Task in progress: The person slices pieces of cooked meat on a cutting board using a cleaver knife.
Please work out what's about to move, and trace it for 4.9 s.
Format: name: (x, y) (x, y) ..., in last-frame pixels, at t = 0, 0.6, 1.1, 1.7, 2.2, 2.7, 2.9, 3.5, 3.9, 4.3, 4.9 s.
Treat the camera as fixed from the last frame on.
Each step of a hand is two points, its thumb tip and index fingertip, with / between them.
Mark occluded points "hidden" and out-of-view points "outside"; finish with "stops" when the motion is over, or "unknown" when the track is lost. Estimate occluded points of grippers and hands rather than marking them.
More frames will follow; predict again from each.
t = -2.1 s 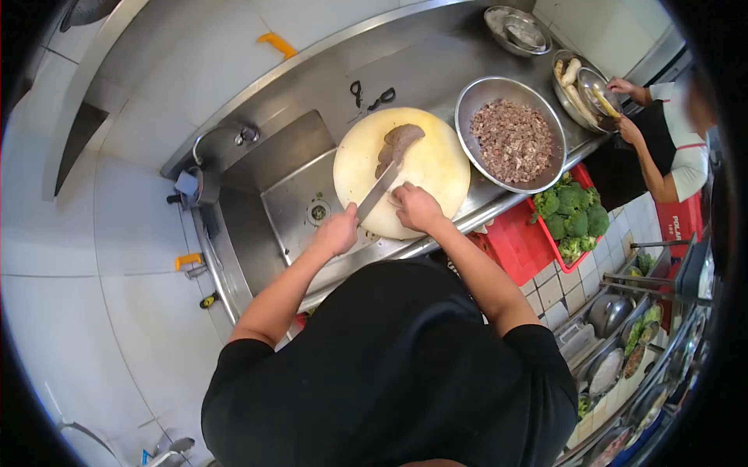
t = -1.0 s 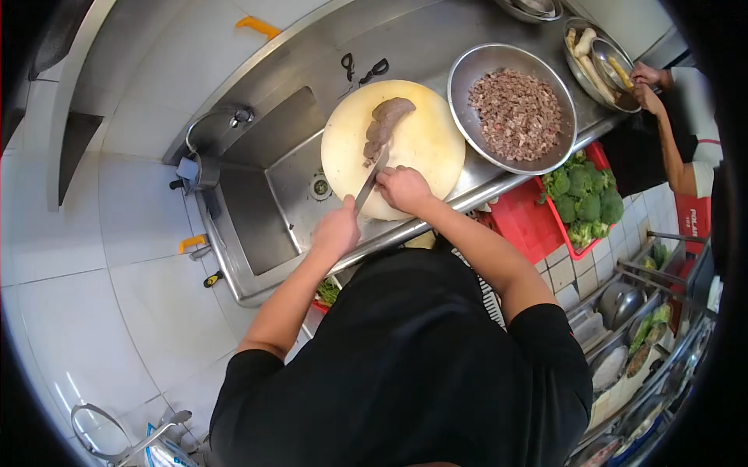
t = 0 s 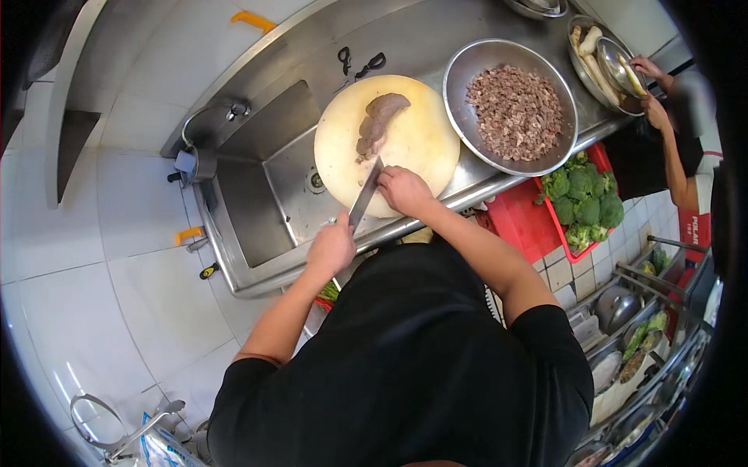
steel cleaver with wooden handle: (363, 198) (365, 197) (376, 188) (381, 190) (378, 203) (392, 190) (389, 201) (389, 211) (397, 200) (398, 188) (345, 211)
left hand: (353, 223)/(347, 217) (353, 224)/(346, 219) (361, 220)/(354, 215) (367, 224)/(361, 219) (365, 234)/(358, 229) (374, 228)/(368, 221) (376, 230)/(368, 224) (376, 239)/(368, 232) (382, 235)/(373, 228) (379, 214)/(372, 205) (344, 228)/(346, 224)
right hand: (381, 188)/(384, 186) (385, 193)/(388, 191) (388, 196)/(390, 192) (396, 197)/(396, 192) (401, 202)/(400, 196) (406, 203)/(402, 198) (409, 200)/(406, 198) (409, 200)/(410, 198) (414, 201)/(412, 200) (412, 202)/(412, 196) (356, 183)/(377, 158)

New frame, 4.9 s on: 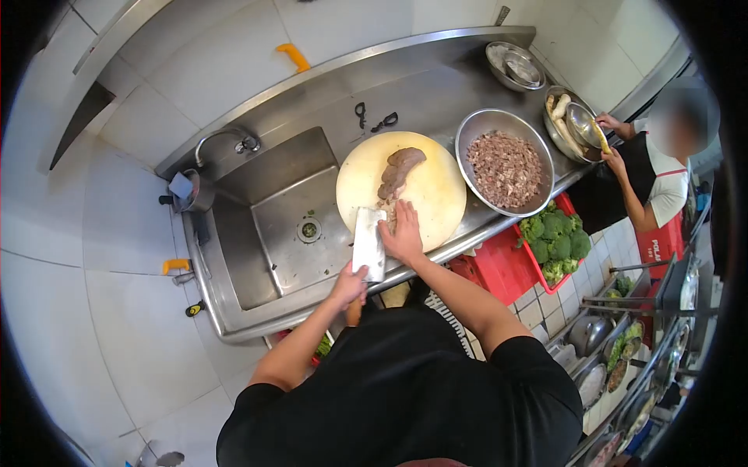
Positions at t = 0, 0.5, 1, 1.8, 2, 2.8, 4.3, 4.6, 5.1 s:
steel cleaver with wooden handle: (367, 250) (407, 238) (490, 167) (418, 204) (411, 204) (362, 216) (340, 210) (327, 212) (344, 241)
handful of diced meat: (389, 214) (424, 216) (507, 149) hidden hidden hidden hidden hidden hidden
left hand: (367, 266)/(366, 263) (415, 258)/(414, 256) (480, 184)/(476, 183) (414, 225)/(413, 227) (407, 225)/(406, 227) (361, 241)/(361, 240) (337, 230)/(339, 232) (323, 232)/(325, 233) (336, 258)/(340, 255)
right hand: (381, 223)/(399, 202) (418, 211)/(430, 198) (515, 151)/(520, 145) (508, 162)/(522, 148) (478, 175)/(486, 157) (511, 159)/(505, 138) (395, 186)/(402, 178) (385, 207)/(389, 194) (379, 227)/(377, 222)

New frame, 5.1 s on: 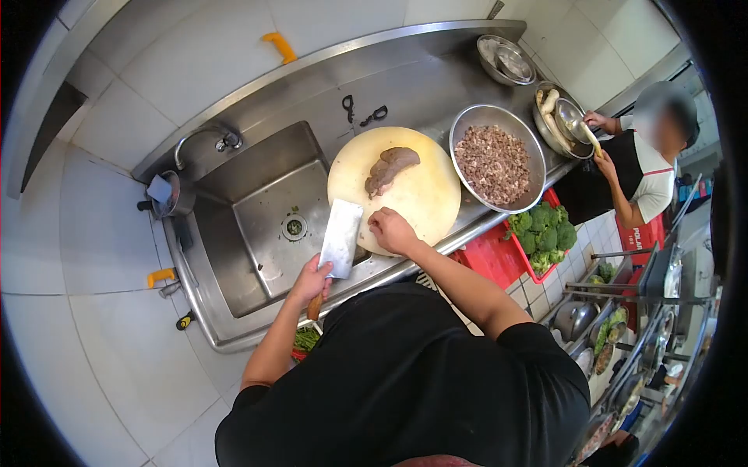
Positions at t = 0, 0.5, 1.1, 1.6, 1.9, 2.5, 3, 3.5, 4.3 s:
steel cleaver with wooden handle: (339, 244) (392, 224) (395, 240) (404, 237) (372, 236) (408, 229) (458, 139) (339, 215) (369, 208)
large piece of cooked meat: (389, 167) (389, 167) (389, 167) (389, 167) (389, 167) (389, 167) (387, 168) (384, 169) (397, 202)
left hand: (332, 262)/(335, 258) (378, 248)/(370, 246) (381, 265)/(372, 263) (389, 261)/(379, 258) (356, 257)/(353, 252) (400, 244)/(401, 242) (443, 167)/(436, 166) (336, 233)/(330, 232) (360, 236)/(352, 231)
right hand: (375, 228)/(373, 223) (409, 228)/(409, 225) (419, 234)/(417, 233) (420, 236)/(419, 235) (421, 233)/(421, 225) (427, 213)/(427, 209) (513, 171)/(517, 161) (415, 171)/(398, 152) (403, 219)/(407, 198)

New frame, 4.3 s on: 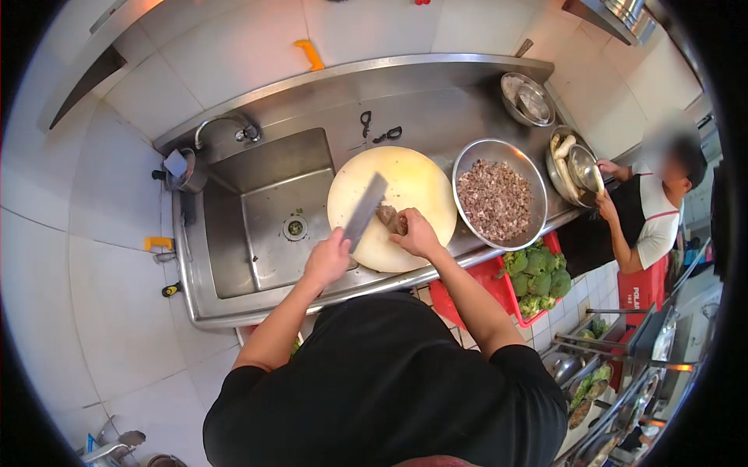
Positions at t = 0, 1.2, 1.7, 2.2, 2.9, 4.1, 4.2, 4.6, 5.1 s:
steel cleaver with wooden handle: (362, 217) (388, 216) (368, 229) (374, 233) (368, 231) (364, 236) (373, 225) (362, 248) (365, 249)
large piece of cooked meat: (393, 219) (401, 222) (417, 243) (405, 231) (406, 243) (386, 239) stops
left hand: (348, 242)/(342, 236) (375, 240)/(368, 234) (352, 245)/(345, 242) (365, 244)/(364, 246) (359, 244)/(360, 246) (355, 248)/(353, 250) (364, 237)/(361, 239) (354, 261)/(350, 260) (359, 261)/(353, 263)
right hand: (393, 235)/(402, 216) (397, 231)/(408, 220) (415, 218)/(407, 206) (411, 233)/(416, 221) (405, 253)/(419, 234) (380, 259)/(391, 230) (379, 259)/(391, 230) (380, 262)/(390, 232) (380, 266)/(389, 233)

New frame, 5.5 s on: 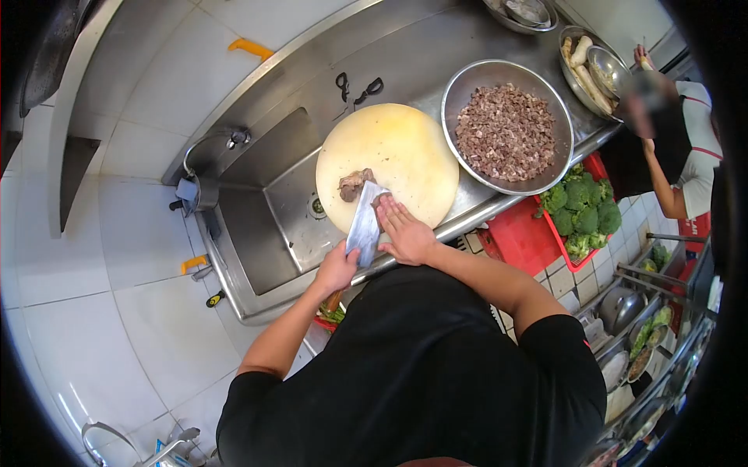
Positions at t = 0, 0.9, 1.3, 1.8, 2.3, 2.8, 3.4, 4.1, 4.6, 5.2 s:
steel cleaver with wooden handle: (363, 230) (367, 228) (375, 183) (371, 194) (365, 199) (326, 200) (328, 212) (354, 200) (349, 207) (325, 207)
flat slice of cooked meat: hidden (388, 195) (396, 148) (392, 167) (393, 170) (434, 152) stops
left hand: (359, 248)/(356, 245) (364, 246)/(358, 245) (364, 209)/(366, 202) (359, 214)/(361, 211) (350, 219)/(349, 218) (322, 221)/(326, 220) (324, 231)/(328, 231) (345, 218)/(350, 219) (342, 225)/(346, 226) (323, 228)/(329, 229)
right hand: (380, 245)/(382, 207) (385, 230)/(387, 199) (384, 193)/(393, 154) (387, 172)/(402, 146) (391, 166)/(408, 159) (368, 215)/(367, 190) (387, 211)/(388, 195) (390, 217)/(391, 201) (389, 216)/(391, 195) (685, 198)/(692, 197)

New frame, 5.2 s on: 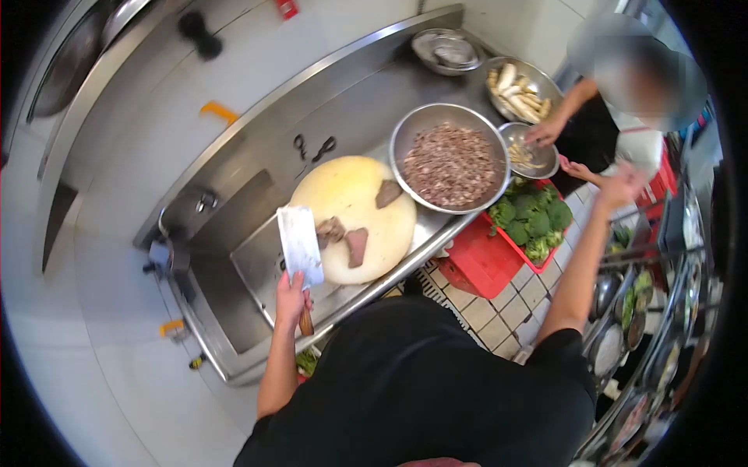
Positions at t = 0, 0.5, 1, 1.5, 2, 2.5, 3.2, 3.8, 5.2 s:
steel cleaver with wooden handle: (300, 252) (326, 232) (329, 244) (329, 253) (332, 259) (336, 258) (338, 266) (345, 255) (345, 253)
left hand: (301, 271)/(305, 272) (322, 245)/(326, 246) (320, 256)/(325, 258) (324, 265)/(325, 266) (326, 272)/(326, 274) (330, 271)/(331, 273) (337, 278)/(334, 279) (344, 278)/(339, 276) (340, 267)/(333, 269)
right hand: (613, 159)/(620, 156) (360, 254)/(358, 224) (349, 265)/(351, 234) (350, 265)/(352, 234) unknown

